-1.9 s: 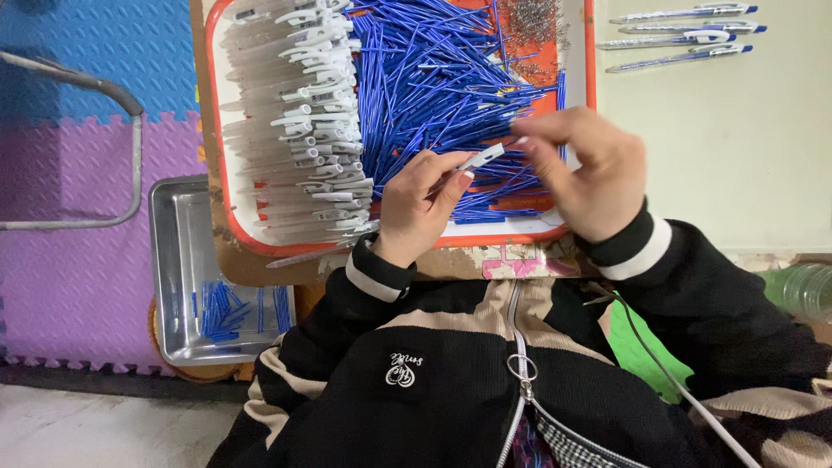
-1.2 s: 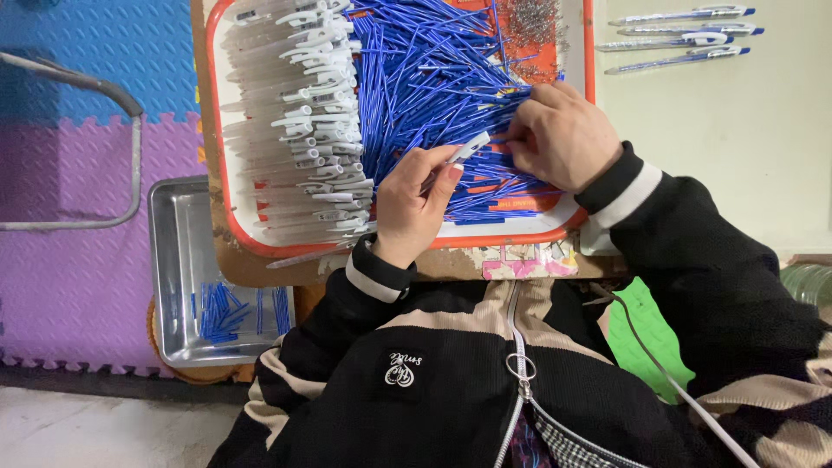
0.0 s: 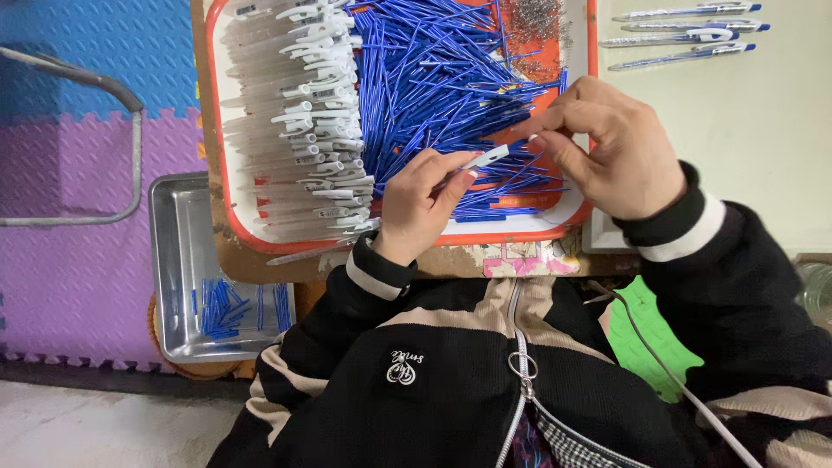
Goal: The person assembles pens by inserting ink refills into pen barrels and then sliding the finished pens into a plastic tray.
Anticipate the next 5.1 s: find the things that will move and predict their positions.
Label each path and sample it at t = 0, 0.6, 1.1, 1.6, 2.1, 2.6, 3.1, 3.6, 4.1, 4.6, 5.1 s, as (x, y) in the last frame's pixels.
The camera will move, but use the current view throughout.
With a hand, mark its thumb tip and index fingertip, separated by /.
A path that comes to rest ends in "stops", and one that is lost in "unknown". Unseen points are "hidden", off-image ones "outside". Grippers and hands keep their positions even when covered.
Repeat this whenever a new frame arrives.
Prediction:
clear pen barrel with white clip: (465, 169) (464, 168) (470, 168) (465, 172) (470, 170) (470, 170) (477, 163) (495, 156) stops
right hand: (535, 134)/(519, 132) (538, 125)/(541, 111) (522, 132)/(529, 126) (507, 143)/(514, 137) (522, 136)/(522, 133) (522, 132)/(522, 133) (526, 123)/(527, 125) (561, 114)/(558, 124) (553, 119)/(554, 131) (552, 126)/(555, 136) (557, 126)/(552, 126)

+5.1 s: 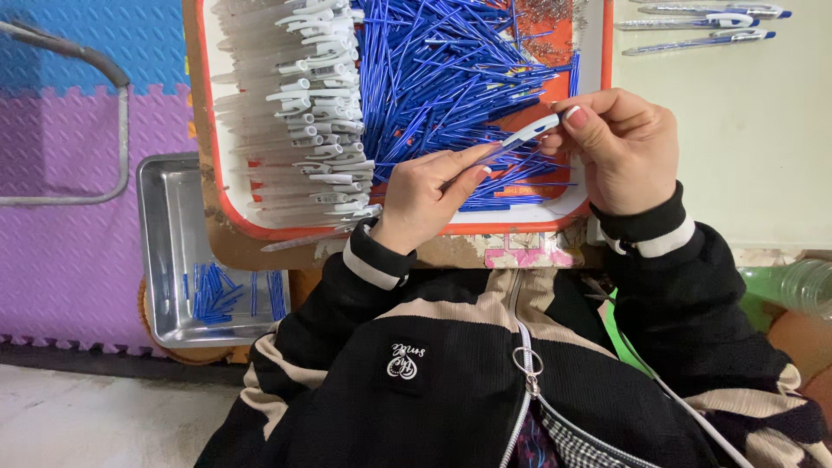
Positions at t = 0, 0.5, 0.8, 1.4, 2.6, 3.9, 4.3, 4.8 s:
clear pen barrel with white clip: (503, 146) (503, 142) (507, 143) (686, 86) (700, 66) stops
clear pen barrel with white clip: (316, 237) (316, 237) (316, 237) (316, 237) (313, 240) (471, 142) stops
left hand: (480, 170)/(494, 145) (483, 170)/(493, 144) (483, 167)/(497, 142) (479, 166)/(493, 152) (316, 250)/(313, 233) (463, 157)/(472, 127) stops
right hand: (570, 113)/(564, 113) (569, 107)/(561, 111) (571, 113)/(574, 92) (724, 75)/(729, 64) (550, 145)/(553, 140) outside (580, 3)/(582, 4) (556, 71)/(555, 75)

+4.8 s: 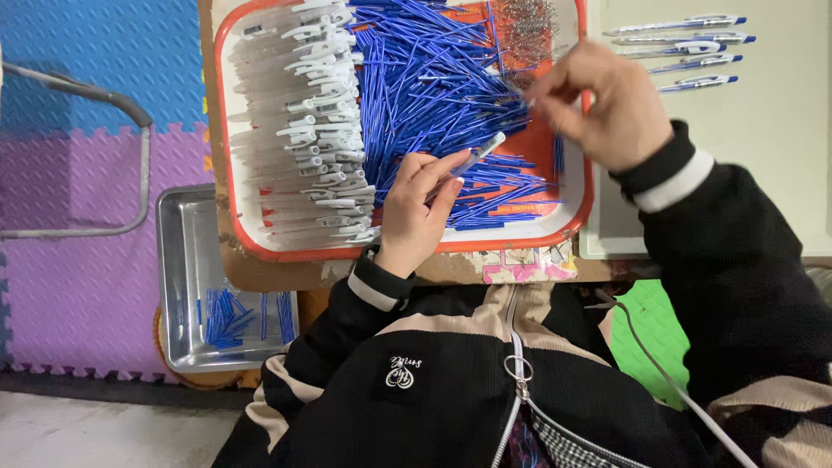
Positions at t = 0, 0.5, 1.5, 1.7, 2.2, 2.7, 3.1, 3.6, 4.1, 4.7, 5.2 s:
thin blue ink refill: hidden hidden hidden hidden hidden hidden hidden (488, 203) (545, 137) (545, 134) (516, 151)
small metal spring: (529, 104) (514, 144) hidden hidden hidden hidden hidden hidden hidden hidden hidden
right hand: (536, 99)/(535, 102) (521, 138)/(513, 138) (530, 145)/(505, 136) (542, 141)/(531, 131) (531, 162)/(537, 155) (548, 157)/(545, 150) (526, 174)/(527, 164) (512, 192)/(524, 192) (586, 116)/(585, 128) (595, 97)/(588, 119) (535, 136)/(526, 139)

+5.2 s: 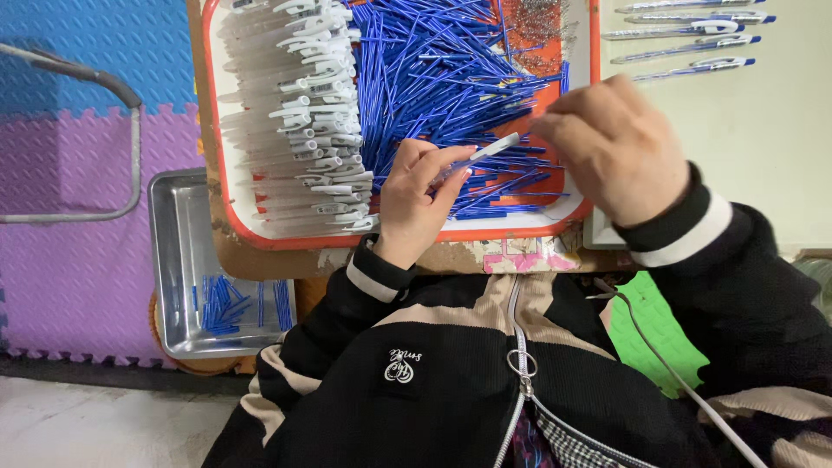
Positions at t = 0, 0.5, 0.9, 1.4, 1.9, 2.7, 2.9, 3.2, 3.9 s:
blue pen push button: hidden hidden (544, 134) (541, 134) (541, 132) (520, 136) stops
right hand: (543, 119)/(533, 123) (538, 147)/(543, 142) (581, 145)/(561, 133) (585, 141)/(562, 131) (566, 121)/(568, 111) (517, 135)/(527, 125) (524, 129)/(536, 120) (529, 127)/(533, 116) (521, 130)/(523, 121)

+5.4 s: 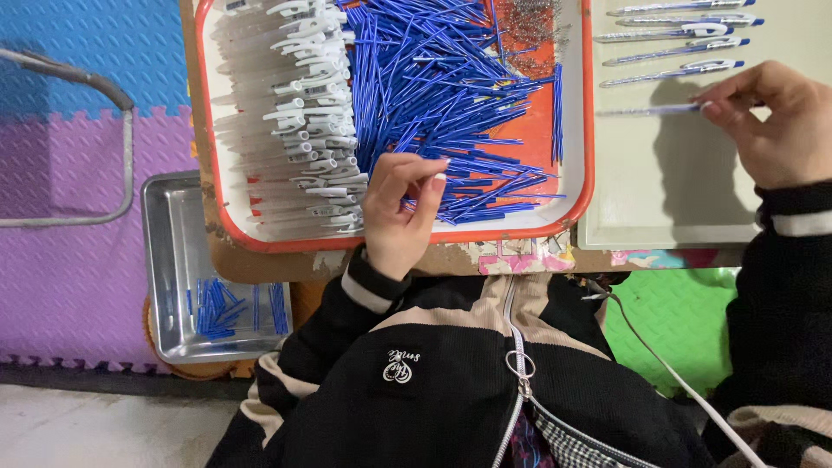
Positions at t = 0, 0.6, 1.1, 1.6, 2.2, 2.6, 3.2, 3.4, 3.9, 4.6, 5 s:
clear pen barrel with white clip: (666, 110) (689, 96) stops
clear pen barrel with white clip: hidden (315, 229) (335, 218) (451, 169) (456, 175) (456, 174) (461, 179) (461, 180) (464, 182) (447, 166) (452, 169)
small metal spring: hidden hidden hidden hidden (533, 72) (509, 151) hidden hidden hidden hidden hidden
left hand: (438, 176)/(443, 167) (327, 230)/(321, 215) (360, 220)/(357, 208) (461, 172)/(459, 156) (467, 177)/(469, 161) (466, 179)/(468, 159) (470, 180)/(477, 162) (471, 176)/(478, 158) (472, 179)/(481, 159) (446, 166)/(460, 149) (453, 167)/(462, 150)
right hand: (701, 100)/(711, 94) (619, 119)/(630, 117) (600, 115)/(615, 115) (521, 59)/(544, 64) (539, 68)/(540, 65) (516, 150)/(502, 138) (513, 154)/(498, 145) (512, 154)/(505, 150) (521, 155)/(518, 154) (491, 197)/(505, 193) (524, 161)/(527, 150)

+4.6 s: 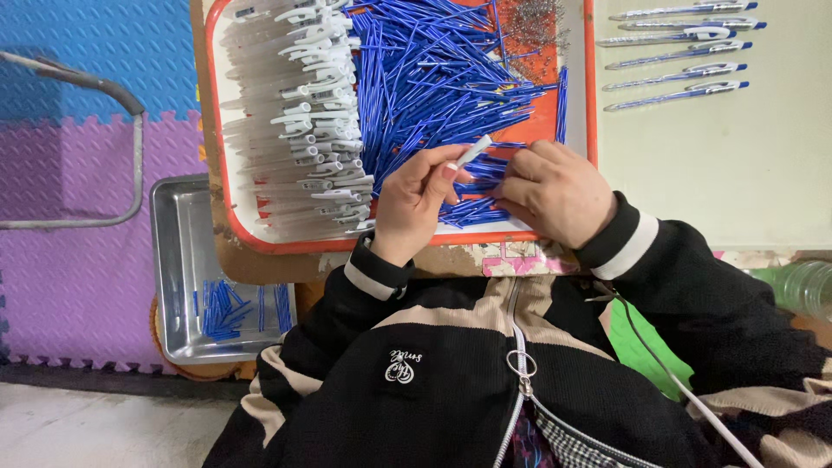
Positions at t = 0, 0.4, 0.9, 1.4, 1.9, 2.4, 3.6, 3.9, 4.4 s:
clear pen barrel with white clip: (452, 166) (457, 169) (459, 172) (467, 176) (465, 180) (454, 168) (462, 173) stops
left hand: (451, 166)/(465, 149) (458, 167)/(467, 150) (458, 172)/(472, 156) (466, 175)/(478, 159) (465, 174)/(477, 160) (456, 166)/(466, 149) (461, 173)/(475, 158) stops
right hand: (495, 197)/(510, 193) (529, 161)/(531, 150) (580, 139)/(563, 135) (567, 131)/(559, 131) (532, 166)/(477, 141) (487, 195)/(494, 186) (559, 138)/(555, 135) (554, 136)/(543, 132) (533, 132)/(536, 123)

